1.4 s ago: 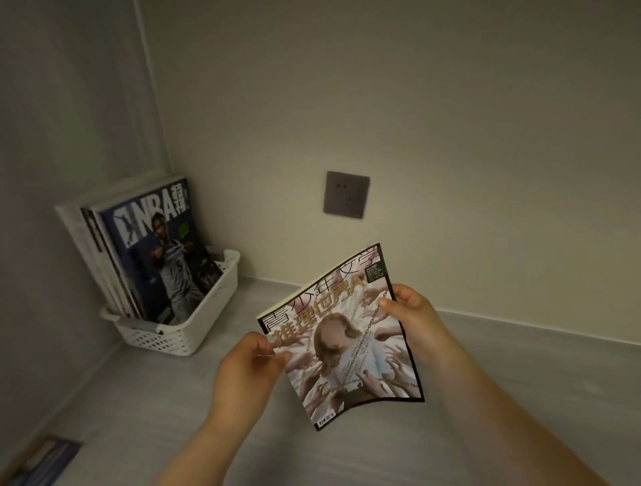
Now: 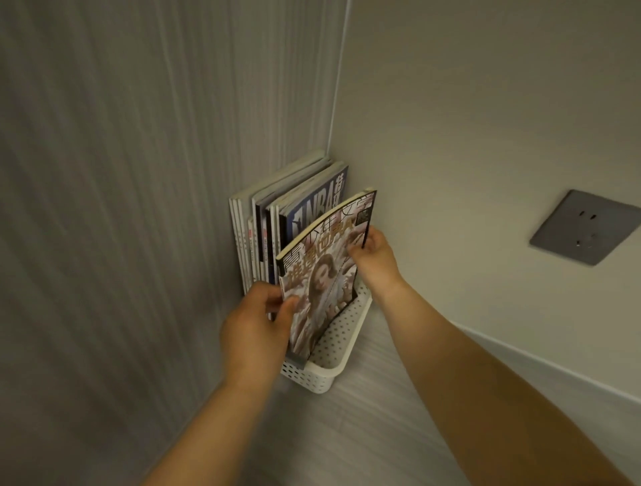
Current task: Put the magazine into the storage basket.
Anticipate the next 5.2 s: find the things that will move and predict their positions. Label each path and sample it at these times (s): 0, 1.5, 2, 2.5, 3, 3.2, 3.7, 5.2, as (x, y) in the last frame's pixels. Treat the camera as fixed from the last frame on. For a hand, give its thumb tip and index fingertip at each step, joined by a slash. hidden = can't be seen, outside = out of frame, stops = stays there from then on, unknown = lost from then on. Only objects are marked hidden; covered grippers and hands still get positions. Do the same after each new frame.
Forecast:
magazine with woman and hands on cover: (322, 276) hidden hidden hidden hidden hidden (593, 443) hidden
white and green magazine with red calligraphy: hidden hidden hidden hidden hidden hidden outside (333, 273)
left hand: (293, 296)/(286, 300) outside unknown
right hand: (349, 247)/(348, 227) outside unknown

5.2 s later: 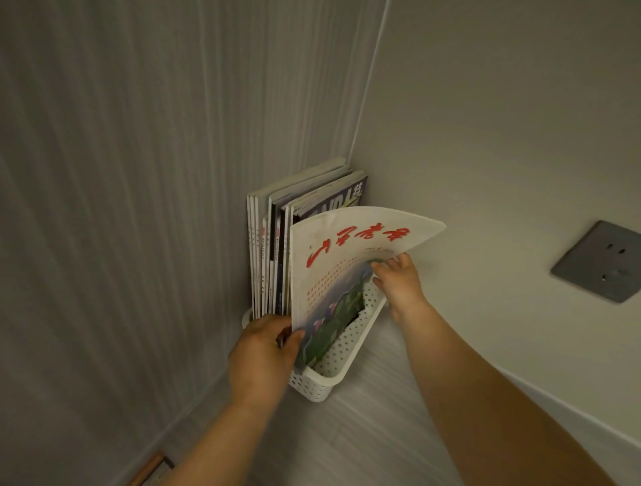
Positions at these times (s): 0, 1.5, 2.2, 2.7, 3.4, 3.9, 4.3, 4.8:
white and green magazine with red calligraphy: (343, 281) (333, 271) (301, 316) (171, 436) outside outside outside outside
white perforated basket of magazines: (325, 346) (322, 343) (294, 409) outside outside outside outside outside
left hand: (297, 325)/(292, 324) (301, 334)/(283, 335) (253, 409)/(234, 413) outside outside outside outside outside
right hand: (370, 264)/(373, 247) (350, 264)/(350, 276) (329, 311)/(325, 295) (250, 394)/(254, 367) (199, 456)/(202, 420) (206, 456)/(219, 405) outside outside

